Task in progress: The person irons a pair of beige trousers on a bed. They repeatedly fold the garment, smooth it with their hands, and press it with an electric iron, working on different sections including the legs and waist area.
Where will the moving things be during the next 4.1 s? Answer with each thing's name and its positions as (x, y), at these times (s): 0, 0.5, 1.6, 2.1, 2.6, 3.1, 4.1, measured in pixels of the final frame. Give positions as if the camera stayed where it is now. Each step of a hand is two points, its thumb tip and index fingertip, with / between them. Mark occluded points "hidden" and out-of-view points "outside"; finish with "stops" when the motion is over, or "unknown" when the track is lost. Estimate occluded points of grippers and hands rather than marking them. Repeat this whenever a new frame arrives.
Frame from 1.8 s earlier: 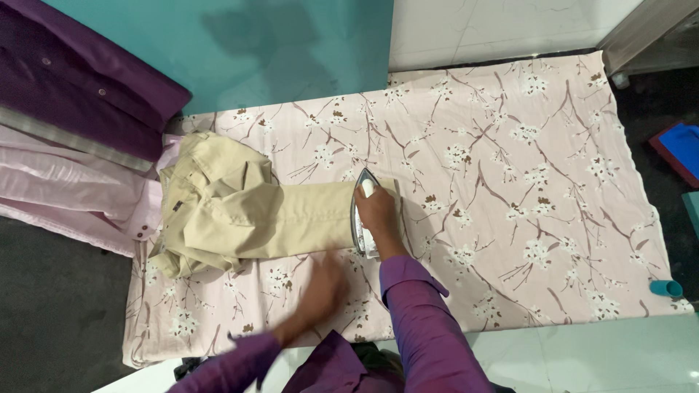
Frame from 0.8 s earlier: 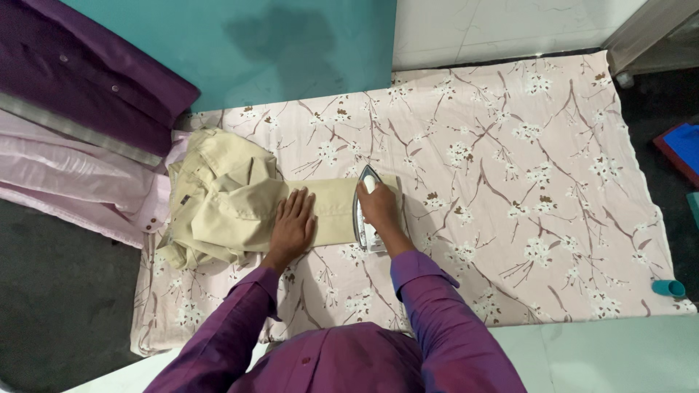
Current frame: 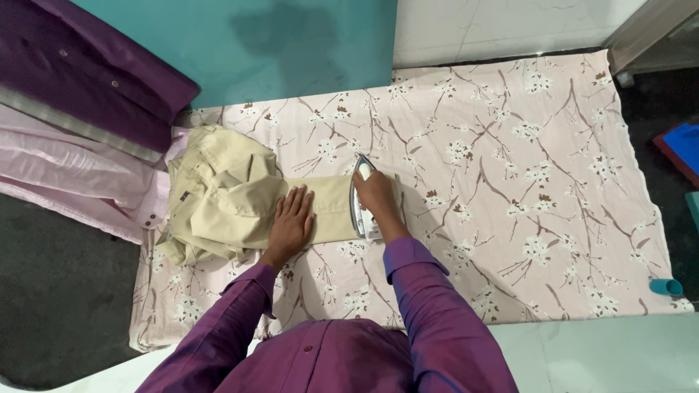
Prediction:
white and silver electric iron: (366, 199) (351, 226) (367, 198) (364, 200) (361, 196) (362, 200) (354, 240)
left hand: (312, 215)/(310, 191) (306, 205)/(303, 184) (308, 206)/(303, 183) (331, 205)/(326, 180) (330, 204)/(325, 178) (330, 204)/(324, 178) (296, 216)/(295, 192)
right hand: (352, 172)/(363, 186) (331, 209)/(348, 200) (352, 178)/(363, 185) (349, 179)/(362, 187) (348, 177)/(357, 184) (347, 183)/(358, 189) (327, 246)/(341, 235)

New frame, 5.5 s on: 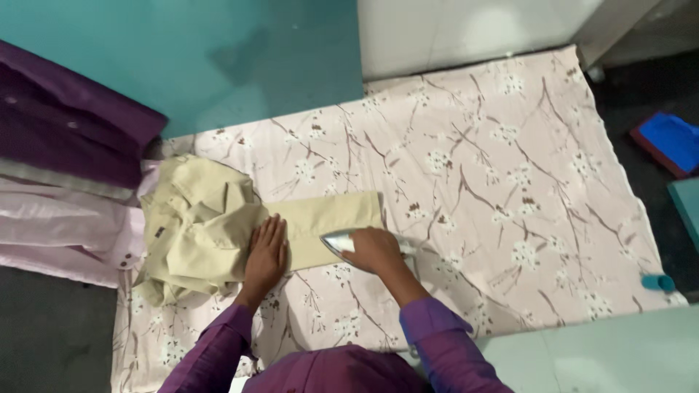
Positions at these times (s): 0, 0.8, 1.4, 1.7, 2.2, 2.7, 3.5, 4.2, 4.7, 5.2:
white and silver electric iron: (363, 247) (374, 298) stops
beige trousers: (246, 230) (248, 229) (249, 234) (282, 227) (315, 225) (338, 225) (351, 194) (298, 227) (293, 236) (296, 232)
left hand: (285, 240)/(282, 218) (284, 240)/(282, 218) (284, 244)/(284, 221) (291, 256)/(294, 240) (272, 268)/(283, 268) (294, 269)/(303, 272) (232, 191)/(240, 179) (228, 229)/(243, 223) (261, 278)/(271, 278) (293, 226)/(285, 203)
right hand: (343, 254)/(354, 243) (369, 226)/(387, 217) (386, 223)/(395, 218) (448, 211)/(451, 209) (533, 188)/(534, 181) (619, 162)/(598, 145) (626, 177)/(609, 146) (476, 233)/(480, 228) (463, 214)/(473, 209) (465, 204)/(475, 200)

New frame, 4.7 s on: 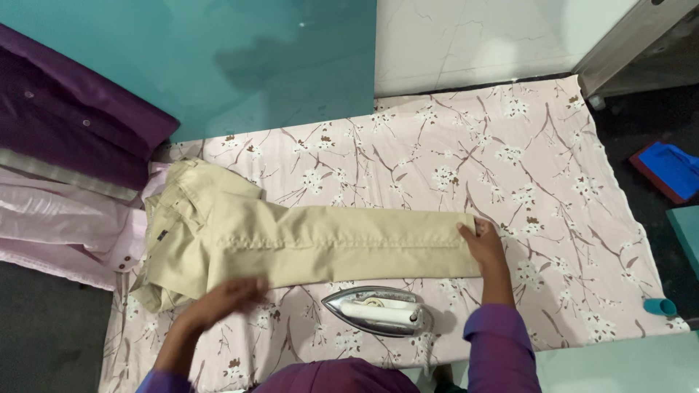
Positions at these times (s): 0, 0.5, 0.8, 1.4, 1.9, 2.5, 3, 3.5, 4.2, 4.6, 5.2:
white and silver electric iron: (374, 310) (374, 310) (374, 310) (374, 310) (368, 305) (340, 239) (333, 247) (323, 255) (321, 234) (320, 216) (339, 213)
left hand: (256, 283)/(266, 284) (289, 232)/(282, 209) (304, 237)/(300, 212) (305, 233)/(305, 212) (292, 243)/(294, 224) (297, 247)/(294, 224) (267, 247)/(269, 225) (264, 248)/(271, 227) stops
right hand: (458, 225)/(468, 220) (460, 214)/(471, 211) (463, 216)/(473, 215) (417, 229)/(415, 215) (350, 310)/(364, 300) (310, 238)/(331, 231) (309, 259)/(326, 250) (303, 271)/(320, 260) (291, 235)/(310, 235) (293, 211)/(310, 210) (318, 218)/(331, 209)

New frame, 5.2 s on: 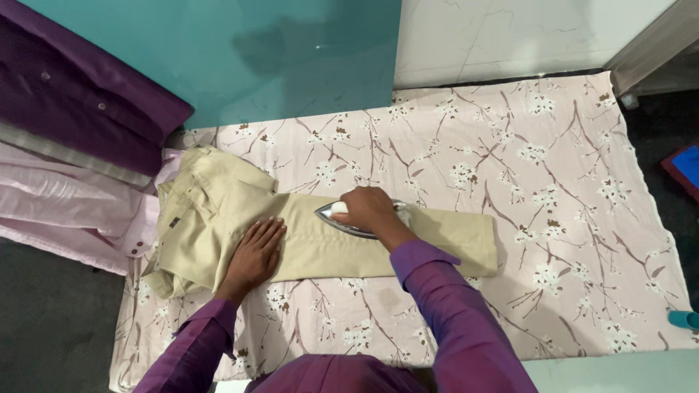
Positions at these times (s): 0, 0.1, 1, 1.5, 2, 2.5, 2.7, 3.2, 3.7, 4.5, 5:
white and silver electric iron: (359, 216) (352, 217) (328, 216) (346, 210) (332, 208) (342, 213) (355, 226) (336, 221) (361, 237) (358, 234) (352, 244)
left hand: (277, 249)/(284, 225) (277, 249)/(284, 225) (277, 248)/(280, 224) (275, 246)/(279, 223) (275, 247)/(279, 224) (274, 248)/(279, 223) (274, 249)/(279, 225) (277, 246)/(278, 223) (308, 231)/(301, 205) stops
right hand: (333, 218)/(346, 209) (325, 219)/(339, 210) (302, 220)/(316, 211) (319, 209)/(332, 202) (300, 205)/(317, 200) (314, 214)/(328, 207) (331, 231)/(345, 221) (305, 212)/(325, 213) (338, 214)/(352, 226) (341, 211)/(353, 222) (332, 239)/(348, 237)

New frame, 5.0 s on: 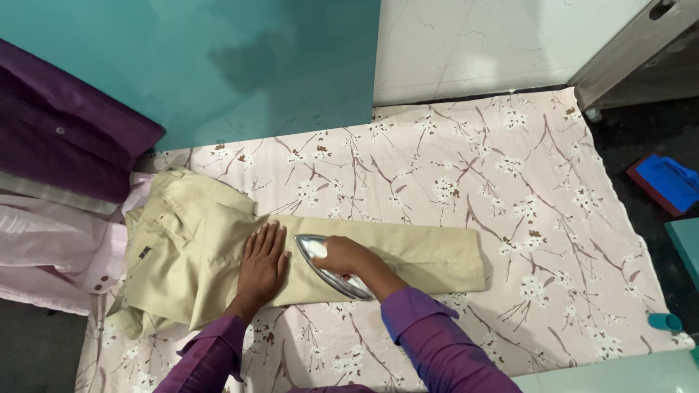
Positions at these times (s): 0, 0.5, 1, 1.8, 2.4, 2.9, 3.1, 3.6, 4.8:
white and silver electric iron: (334, 265) (313, 289) (313, 305) (326, 344) stops
beige trousers: (277, 259) (277, 259) (277, 259) (276, 257) (265, 256) (261, 259) (264, 255) (296, 251) (296, 253)
left hand: (287, 253)/(282, 226) (279, 253)/(278, 226) (280, 254)/(279, 227) (298, 268)/(299, 241) (279, 242)/(297, 236) (298, 267)/(300, 257) (289, 270)/(294, 261) (204, 266)/(210, 256) (182, 253)/(174, 243)
right hand: (314, 262)/(329, 258) (288, 312)/(309, 293) (292, 327)/(303, 311) (455, 260)/(488, 257) (344, 262)/(344, 242) (370, 251)/(399, 242) (380, 243)/(385, 242) (469, 256)/(476, 253) (291, 315)/(285, 298)

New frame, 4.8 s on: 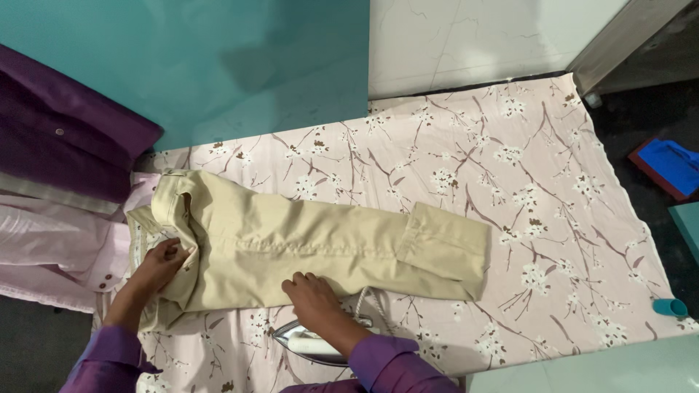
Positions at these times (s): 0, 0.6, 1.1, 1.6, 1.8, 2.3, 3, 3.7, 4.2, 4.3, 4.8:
white and silver electric iron: (322, 341) (322, 341) (322, 341) (322, 341) (322, 341) (322, 341) (322, 341) (322, 341) (326, 341) (328, 315) (311, 251)
left hand: (188, 250)/(181, 241) (143, 249)/(147, 246) (108, 243)/(96, 208) (107, 299)/(105, 278) (110, 294)/(92, 290) (159, 289)/(152, 274) (285, 253)/(278, 227) (291, 247)/(283, 220) (291, 248)/(283, 221) (292, 248)/(282, 220) (241, 242)/(231, 215)
right hand: (295, 309)/(289, 293) (313, 275)/(310, 273) (314, 283)/(314, 280) (317, 276)/(317, 274) (314, 293)/(313, 295) (438, 235)/(447, 226) (478, 252)/(490, 252) (338, 316)/(335, 307) (311, 350)/(319, 337) (321, 317)/(323, 295) (284, 242)/(292, 232)

